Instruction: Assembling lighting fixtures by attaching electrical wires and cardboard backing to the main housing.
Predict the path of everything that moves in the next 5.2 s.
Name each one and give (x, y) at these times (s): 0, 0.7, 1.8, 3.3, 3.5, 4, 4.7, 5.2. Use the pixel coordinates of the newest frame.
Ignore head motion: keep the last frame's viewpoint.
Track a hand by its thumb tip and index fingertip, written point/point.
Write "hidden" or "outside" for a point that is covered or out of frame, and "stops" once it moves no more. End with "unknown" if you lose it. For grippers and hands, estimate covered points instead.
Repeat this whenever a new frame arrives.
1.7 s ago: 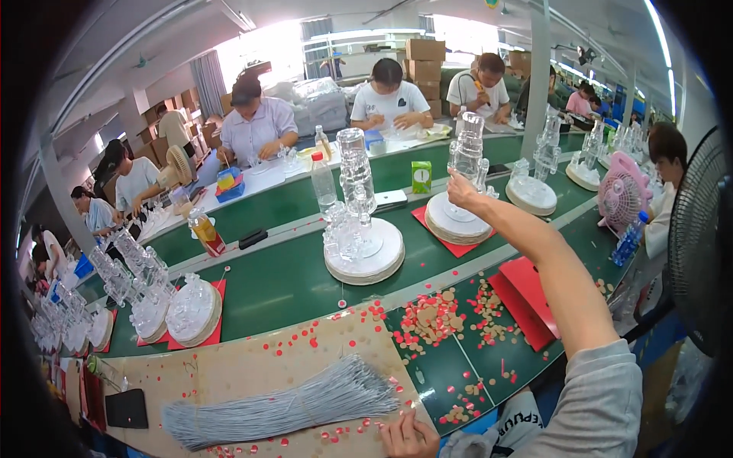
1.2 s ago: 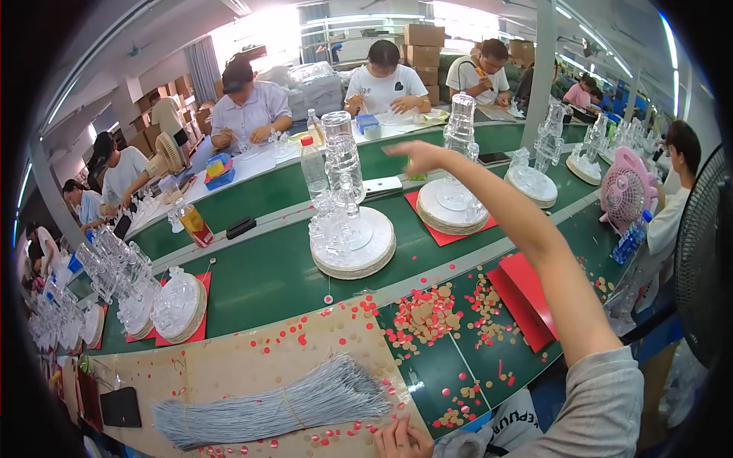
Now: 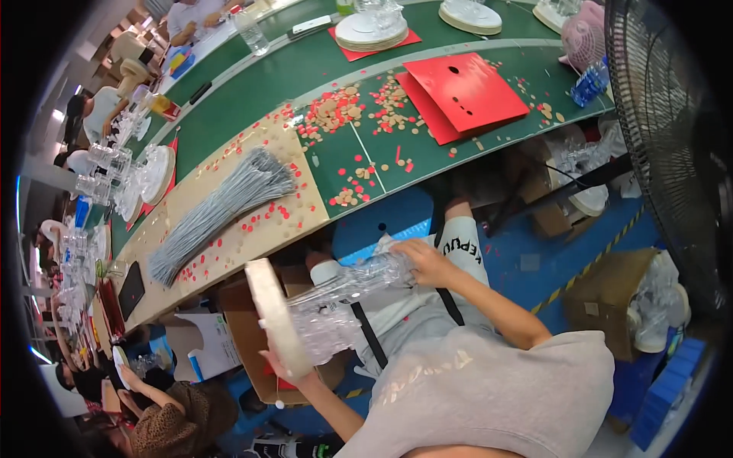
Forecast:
clear lamp with round white base: (309, 311) (386, 262) (398, 246) hidden (417, 315) hidden hidden hidden
square brown cardboard backing with holes: (464, 92) (464, 92) (464, 92) (402, 218) (403, 241) (396, 245) (396, 251) (403, 253)
left hand: (266, 348)/(267, 323) (346, 293)/(326, 270) (315, 326)/(313, 303) (360, 305)/(380, 322) (334, 324)/(373, 328) (361, 313)/(355, 300) (369, 314)/(365, 277) (389, 287)/(385, 247)
right hand: (414, 268)/(392, 247) (466, 241)/(469, 220) (411, 317)/(375, 296) (514, 217)/(495, 214) (486, 244)/(477, 229) (471, 258)/(469, 232) (464, 265)/(448, 245) (431, 251)/(414, 217)

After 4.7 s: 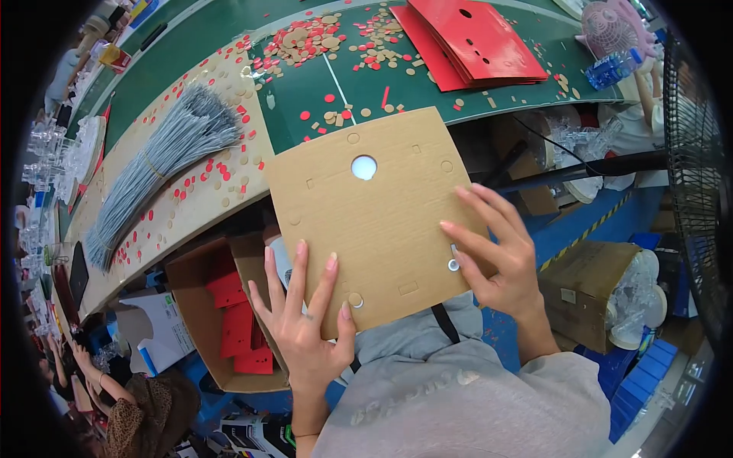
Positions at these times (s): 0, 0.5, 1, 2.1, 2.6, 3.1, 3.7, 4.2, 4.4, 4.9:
square brown cardboard backing with holes: (372, 223) (381, 226) (393, 232) (371, 218) (381, 217) (390, 204) (386, 217) stops
thin silver wire tie: hidden hidden hidden (242, 91) (529, 235) (542, 239) (564, 246) (581, 257) (577, 255) (560, 239)
left hand: (336, 312)/(331, 262) (364, 276)/(360, 221) (380, 266)/(360, 195) (418, 303)/(394, 229) (419, 311)/(424, 259) (416, 302)/(427, 249) (413, 318)/(431, 265) stops
right hand: (468, 252)/(449, 223) (425, 229)/(407, 180) (427, 218)/(401, 176) (263, 83)/(267, 84) (670, 278)/(676, 263) (677, 333)/(689, 308) (476, 269)/(457, 251) (478, 280)/(456, 247) (475, 281)/(454, 252) (479, 273)/(456, 250)

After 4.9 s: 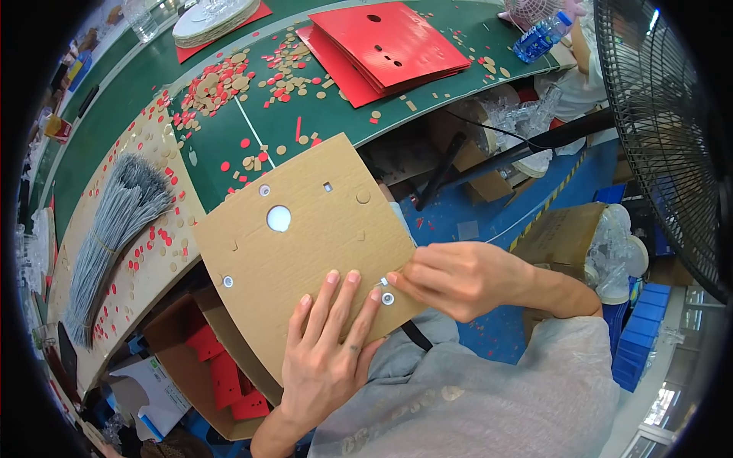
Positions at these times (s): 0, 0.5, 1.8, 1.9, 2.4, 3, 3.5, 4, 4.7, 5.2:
square brown cardboard backing with holes: (314, 252) (309, 254) (310, 253) (310, 256) (313, 260) (318, 260) (311, 265) stops
thin silver wire tie: (506, 231) (488, 220) (411, 248) (407, 251) (410, 257) (412, 257) (409, 255) (409, 259) (421, 251) (421, 253)
left hand: (375, 340)/(375, 292) (373, 339)/(353, 287) (299, 341)/(225, 285) (303, 341)/(231, 283) (307, 335)/(277, 287) (297, 320)/(267, 282) (300, 336)/(247, 278) (303, 337)/(246, 277) (304, 345)/(243, 275) (305, 345)/(244, 274)
right hand: (428, 285)/(396, 270) (416, 289)/(391, 278) (344, 308)/(312, 309) (345, 312)/(312, 313) (350, 316)/(309, 315) (350, 319)/(322, 320) (366, 325)/(317, 314) (362, 330)/(317, 320) (365, 324)/(319, 318) (363, 325)/(326, 315)

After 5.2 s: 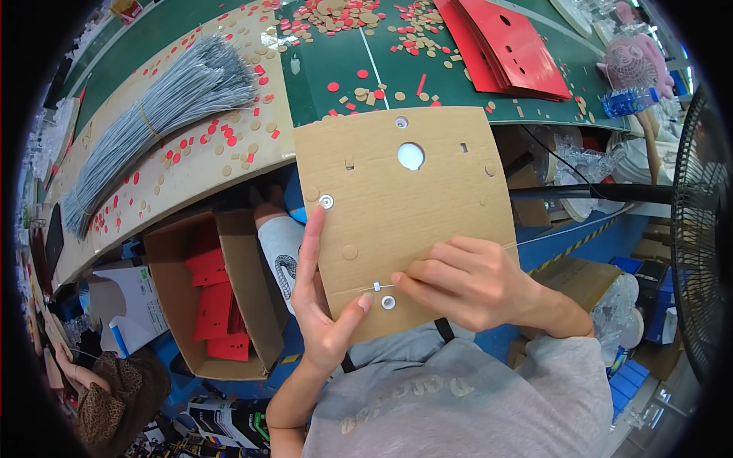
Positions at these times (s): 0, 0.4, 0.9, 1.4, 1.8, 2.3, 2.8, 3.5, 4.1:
square brown cardboard backing with holes: (404, 221) (404, 223) (403, 213) (404, 215) (404, 211) (413, 217) (426, 216) (427, 244) (430, 248)
thin silver wire tie: (515, 244) (508, 247) (503, 244) (504, 243) (501, 242) (500, 251) (513, 245) (518, 273) (519, 279)
left hand: (366, 302)/(315, 205) (360, 298)/(346, 264) (352, 289)/(341, 300) (357, 293)/(349, 291) (353, 292)/(340, 298) (359, 246)/(351, 215) (430, 306)/(457, 251) (420, 274)/(444, 209) (422, 272)/(445, 206)
right hand: (429, 297)/(402, 276) (416, 295)/(393, 278) (400, 312)/(395, 279) (408, 294)/(402, 284) (408, 297)/(395, 284) (407, 307)/(390, 291) (585, 200)/(580, 175) (491, 178)/(483, 166) (488, 214)/(476, 187)

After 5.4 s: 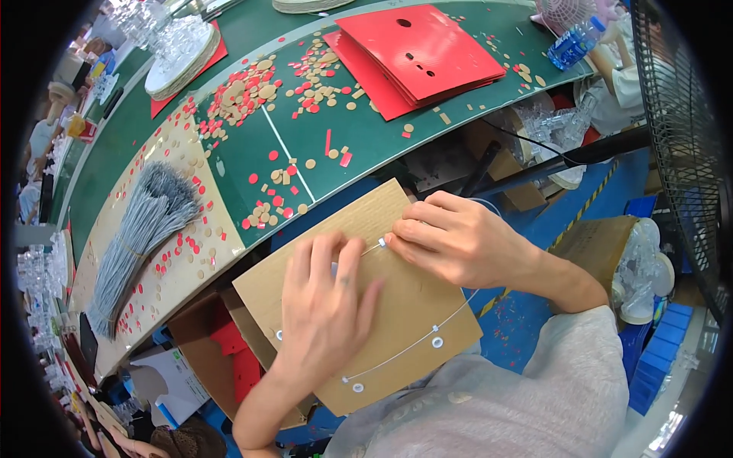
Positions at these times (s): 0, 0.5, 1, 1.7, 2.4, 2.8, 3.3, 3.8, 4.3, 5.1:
square brown cardboard backing with holes: (378, 300) (366, 302) (357, 317) (348, 320) stops
thin silver wire tie: (470, 300) (481, 239) (461, 258) (446, 249) (447, 256) (448, 254) (448, 256) (451, 251) (448, 249) (440, 243)
left hand: (371, 283)/(358, 238) (347, 275)/(346, 257) (281, 300)/(280, 309) (289, 308)/(253, 258) (293, 302)/(261, 261) (290, 299)/(260, 263) (292, 301)/(260, 266) (289, 309)/(252, 260) stops
right hand: (423, 258)/(400, 239) (391, 295)/(385, 272) (343, 288)/(311, 277) (347, 295)/(301, 286) (343, 291)/(296, 287) (337, 291)/(296, 289) (340, 296)/(296, 291) (351, 297)/(303, 286) (349, 299)/(304, 290) (344, 296)/(304, 288)

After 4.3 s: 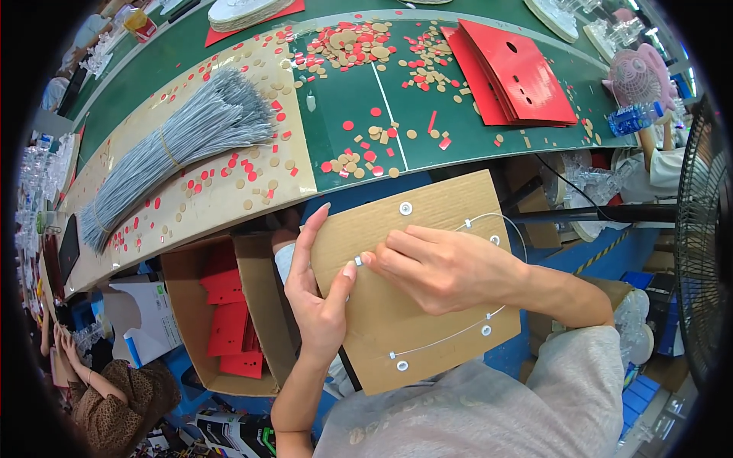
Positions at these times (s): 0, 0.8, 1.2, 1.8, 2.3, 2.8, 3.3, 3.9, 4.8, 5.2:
square brown cardboard backing with holes: (407, 295) (406, 293) (413, 294) (415, 294) (423, 280) (422, 276) (417, 276) (423, 270) (409, 260) (418, 289)
thin silver wire tie: (525, 248) (520, 242) (517, 239) (515, 242) (498, 250) (489, 262) (480, 266) (472, 266) (382, 294) (420, 345)
left hand: (350, 266)/(323, 207) (347, 268)/(318, 205) (353, 274)/(321, 205) (355, 261)/(330, 202) (339, 256)/(337, 259) (335, 264)/(332, 275) (321, 236)/(336, 251) (316, 227)/(328, 255) (336, 257)/(328, 226) (364, 236)/(363, 222)
right hand: (414, 274)/(377, 252) (409, 270)/(377, 250) (419, 272)/(390, 249) (405, 264)/(382, 244) (478, 263)/(499, 233) (468, 288)/(487, 256) (473, 290)/(483, 273) (466, 298)/(477, 276) (379, 228)/(383, 167) (441, 226)/(434, 205)

